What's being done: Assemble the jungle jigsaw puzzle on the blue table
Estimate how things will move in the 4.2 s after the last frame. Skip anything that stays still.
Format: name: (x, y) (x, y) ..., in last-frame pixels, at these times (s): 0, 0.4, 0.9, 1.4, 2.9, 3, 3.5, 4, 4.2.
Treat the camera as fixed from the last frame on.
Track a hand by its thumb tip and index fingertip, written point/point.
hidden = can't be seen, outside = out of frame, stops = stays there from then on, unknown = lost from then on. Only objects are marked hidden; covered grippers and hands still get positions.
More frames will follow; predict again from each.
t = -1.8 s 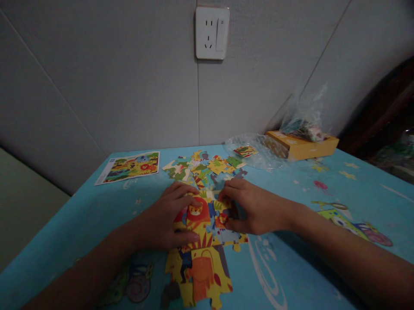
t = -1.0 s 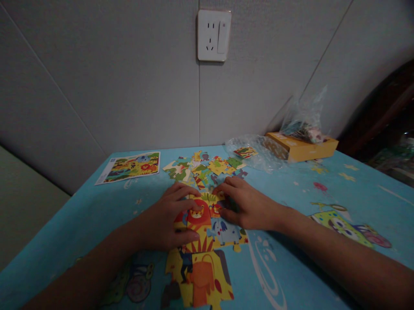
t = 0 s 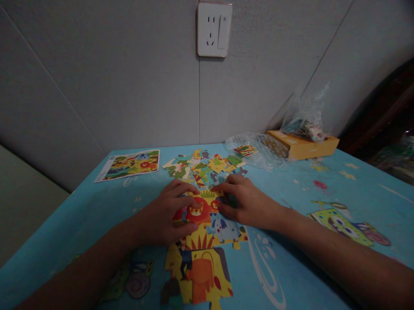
yellow puzzle piece with orange bag: (208, 275) (206, 277) (223, 223) (224, 227) stops
left hand: (195, 225)/(200, 211) (193, 215)/(195, 210) (193, 214)/(194, 209) (192, 214)/(196, 209) (189, 223)/(208, 233) (191, 222)/(208, 230) (191, 236)/(204, 208) stops
right hand: (221, 206)/(212, 193) outside/(202, 255) (221, 214)/(219, 214) (220, 214)/(220, 211) (215, 216)/(224, 205) (214, 216)/(223, 207) (233, 219)/(241, 211) (225, 240)/(224, 216) (226, 243)/(224, 214)

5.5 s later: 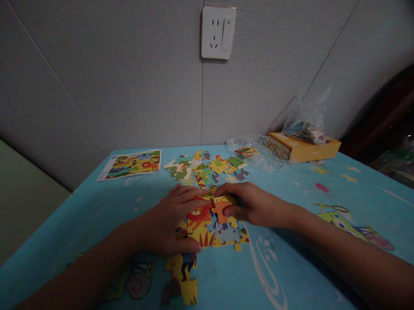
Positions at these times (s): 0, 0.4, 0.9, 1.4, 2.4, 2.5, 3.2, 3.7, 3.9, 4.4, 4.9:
yellow puzzle piece with orange bag: (226, 209) (227, 207) (222, 220) (222, 221) (235, 210) (235, 211) (233, 214) (236, 214) (237, 212) (247, 220) (241, 239)
right hand: (226, 212)/(214, 199) (230, 205)/(221, 196) (218, 213)/(217, 209) (228, 205)/(223, 195) (234, 203)/(236, 199) (234, 204)/(236, 200) (232, 208)/(236, 204) (236, 206)/(238, 204) (237, 202)/(240, 200) (244, 207)/(245, 206) (236, 227)/(238, 222)

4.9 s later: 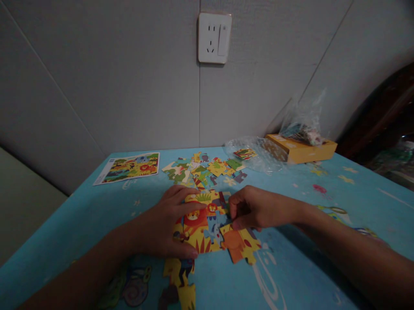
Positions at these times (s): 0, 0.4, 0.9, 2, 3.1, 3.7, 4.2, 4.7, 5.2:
puzzle piece with branch and leaves: (245, 154) (245, 154) (245, 154) (194, 170) (205, 163) (193, 176) (189, 180) (172, 166) (168, 165)
left hand: (195, 260)/(207, 207) (195, 252)/(206, 208) (196, 246)/(208, 209) (189, 189)/(186, 180) (181, 181)/(175, 187) (186, 184)/(182, 185) (186, 185)/(182, 181) (164, 170)/(163, 177) (161, 169)/(161, 177)
right hand: (235, 230)/(236, 225) (235, 235)/(238, 227) (232, 218)/(240, 216) (198, 162)/(204, 176) (209, 159)/(213, 164) (199, 170)/(202, 171) (197, 173)/(202, 181) (206, 173)/(209, 162) (211, 173)/(212, 160)

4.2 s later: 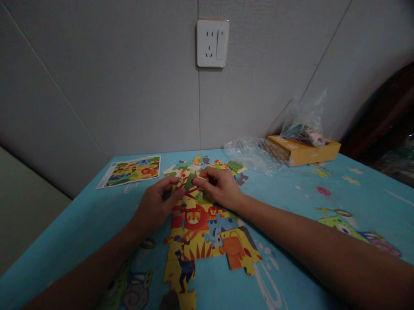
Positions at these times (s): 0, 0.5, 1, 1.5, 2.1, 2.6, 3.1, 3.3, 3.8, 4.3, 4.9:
puzzle piece with branch and leaves: (189, 183) (172, 170) (168, 168) (171, 169) (177, 172) (178, 174) (178, 174) (178, 174) (178, 174) (178, 174) (161, 165)
left hand: (186, 188)/(182, 184) (164, 174)/(164, 180) (161, 173)/(161, 180) (162, 173)/(162, 181) (166, 176)/(164, 185) (171, 178)/(168, 186) (171, 178)/(169, 186) (172, 179)/(169, 186) (171, 179)/(169, 185) (170, 179)/(169, 185) (159, 174)/(160, 180)
right hand: (197, 176)/(202, 184) (207, 176)/(210, 165) (212, 176)/(212, 163) (220, 176)/(216, 158) (215, 161)/(218, 162) (237, 171)/(239, 164) (242, 160)/(242, 163) (240, 161)/(240, 163) (212, 174)/(214, 162) (213, 171)/(216, 161) (208, 185)/(207, 171)

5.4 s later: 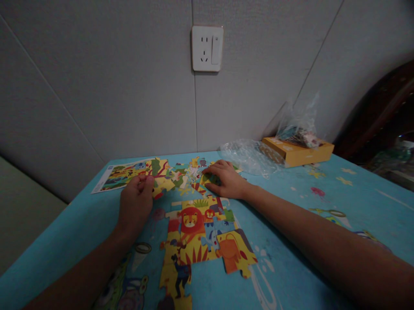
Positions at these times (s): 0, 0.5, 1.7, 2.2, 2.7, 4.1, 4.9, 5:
yellow puzzle piece with orange bag: (235, 251) (235, 251) (235, 251) (235, 251) (239, 251) (246, 193) (249, 196) (249, 196)
large red lion puzzle piece: (192, 228) (192, 228) (192, 228) (192, 228) (192, 228) (192, 228) (197, 239) (193, 252)
puzzle piece with branch and leaves: (156, 168) (154, 168) (221, 159) (221, 166) stops
yellow puzzle piece with green plant: (210, 179) (217, 168) (216, 171) hidden hidden hidden hidden hidden
left hand: (153, 177)/(154, 184) (153, 177)/(153, 183) (184, 211)/(195, 204) (182, 218)/(193, 204) (180, 216)/(192, 205) (183, 219)/(193, 202) (185, 231)/(197, 211) (186, 233)/(197, 213)
right hand: (206, 186)/(202, 175) (212, 172)/(215, 167) (220, 161)/(226, 154) (215, 248)/(220, 214) (233, 218)/(235, 223) (245, 181)/(243, 181) (206, 304)/(194, 224) outside/(193, 235)

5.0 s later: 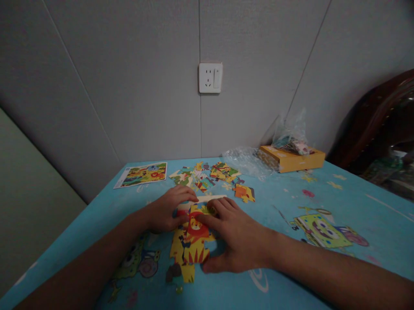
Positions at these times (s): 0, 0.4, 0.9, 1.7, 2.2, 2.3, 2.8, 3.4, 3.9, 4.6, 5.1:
large red lion puzzle piece: (197, 233) (195, 238) (214, 250) (218, 281) (215, 282) (215, 282) (215, 283) (215, 280) (216, 281) (217, 285) (216, 288)
left hand: (191, 218)/(200, 203) (195, 224)/(193, 216) (195, 229)/(199, 219) (195, 238)/(203, 231) (196, 261)/(212, 233) (197, 254)/(211, 234) stops
right hand: (207, 276)/(197, 219) (197, 281)/(197, 226) (224, 298)/(205, 233) (226, 309)/(209, 265) (225, 296)/(208, 264) (224, 300)/(207, 264) (226, 309)/(203, 267) outside/(203, 264) outside/(204, 268) (221, 302)/(201, 269) (222, 291)/(200, 275)

